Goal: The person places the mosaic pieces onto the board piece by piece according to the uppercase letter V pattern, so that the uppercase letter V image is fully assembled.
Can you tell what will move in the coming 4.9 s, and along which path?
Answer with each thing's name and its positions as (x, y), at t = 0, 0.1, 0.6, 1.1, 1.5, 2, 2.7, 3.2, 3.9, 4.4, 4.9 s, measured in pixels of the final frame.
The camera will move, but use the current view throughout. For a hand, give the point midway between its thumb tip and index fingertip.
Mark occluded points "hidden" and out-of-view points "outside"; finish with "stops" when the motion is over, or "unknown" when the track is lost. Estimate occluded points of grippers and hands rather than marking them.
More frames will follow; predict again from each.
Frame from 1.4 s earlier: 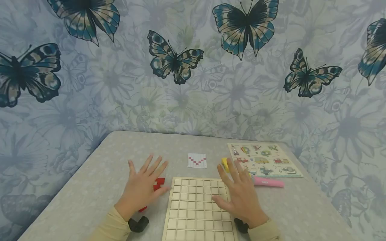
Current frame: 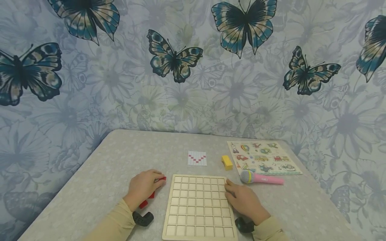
red square mosaic tile: (163, 179) (164, 179) (171, 181) (194, 212) (201, 219) stops
red square mosaic tile: (156, 185) (156, 185) (156, 185) (156, 185) (156, 185) (156, 185) (156, 185) (157, 186) (167, 183) (185, 201) (192, 211)
left hand: (160, 180) (160, 181) (167, 183) (189, 216) (196, 223) (198, 225) (179, 195) (151, 187) (161, 187) (178, 203) (185, 214)

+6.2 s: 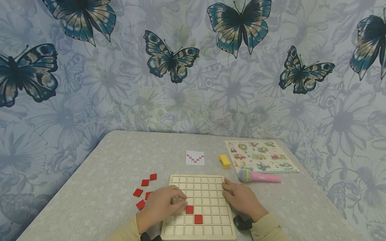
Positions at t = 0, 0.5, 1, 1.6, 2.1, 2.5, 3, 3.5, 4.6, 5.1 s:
red square mosaic tile: (153, 177) (153, 177) (154, 176) (157, 177) (160, 175) (169, 181) (179, 198) (182, 201) stops
left hand: (182, 200) (148, 174) (150, 176) (152, 178) (155, 177) (164, 183) (174, 199) (175, 204) (163, 183) (143, 181)

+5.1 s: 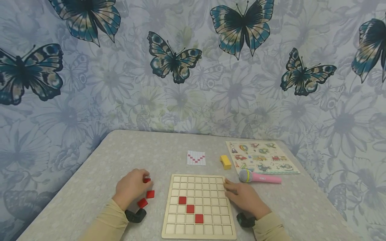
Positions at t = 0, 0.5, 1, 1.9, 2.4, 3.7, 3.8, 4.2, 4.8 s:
red square mosaic tile: (147, 180) (148, 180) (150, 180) (175, 192) stops
red square mosaic tile: (142, 203) (142, 203) (142, 203) hidden hidden (143, 202) (143, 202) (144, 199) (165, 204)
left hand: (145, 179) (143, 180) (146, 181) (169, 194) (169, 194) (138, 204) (138, 203) (137, 201) (158, 206)

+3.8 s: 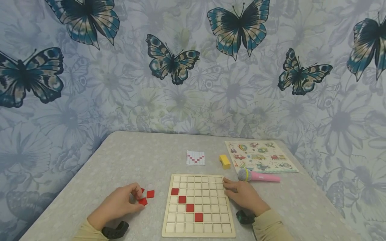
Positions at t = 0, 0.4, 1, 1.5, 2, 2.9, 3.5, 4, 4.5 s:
red square mosaic tile: (143, 202) (144, 199) (165, 204) (200, 197) (207, 208) stops
left hand: (138, 203) (137, 200) (158, 206) (192, 200) (200, 208) (202, 208) (142, 181) (134, 192) (137, 191)

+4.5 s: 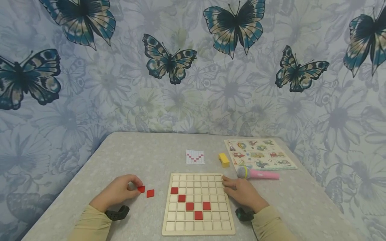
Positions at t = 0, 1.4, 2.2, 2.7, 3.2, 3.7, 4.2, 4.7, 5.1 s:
red square mosaic tile: (141, 189) (207, 195) (216, 198) stops
left hand: (136, 191) (201, 196) (209, 199) (209, 199) (164, 185) (146, 192) (145, 196) stops

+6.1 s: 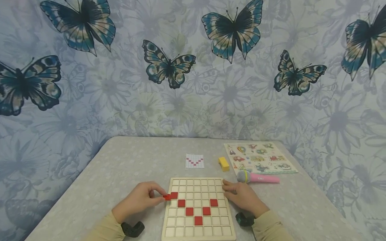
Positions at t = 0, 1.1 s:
red square mosaic tile: (167, 197) (221, 196)
left hand: (160, 198) (215, 196)

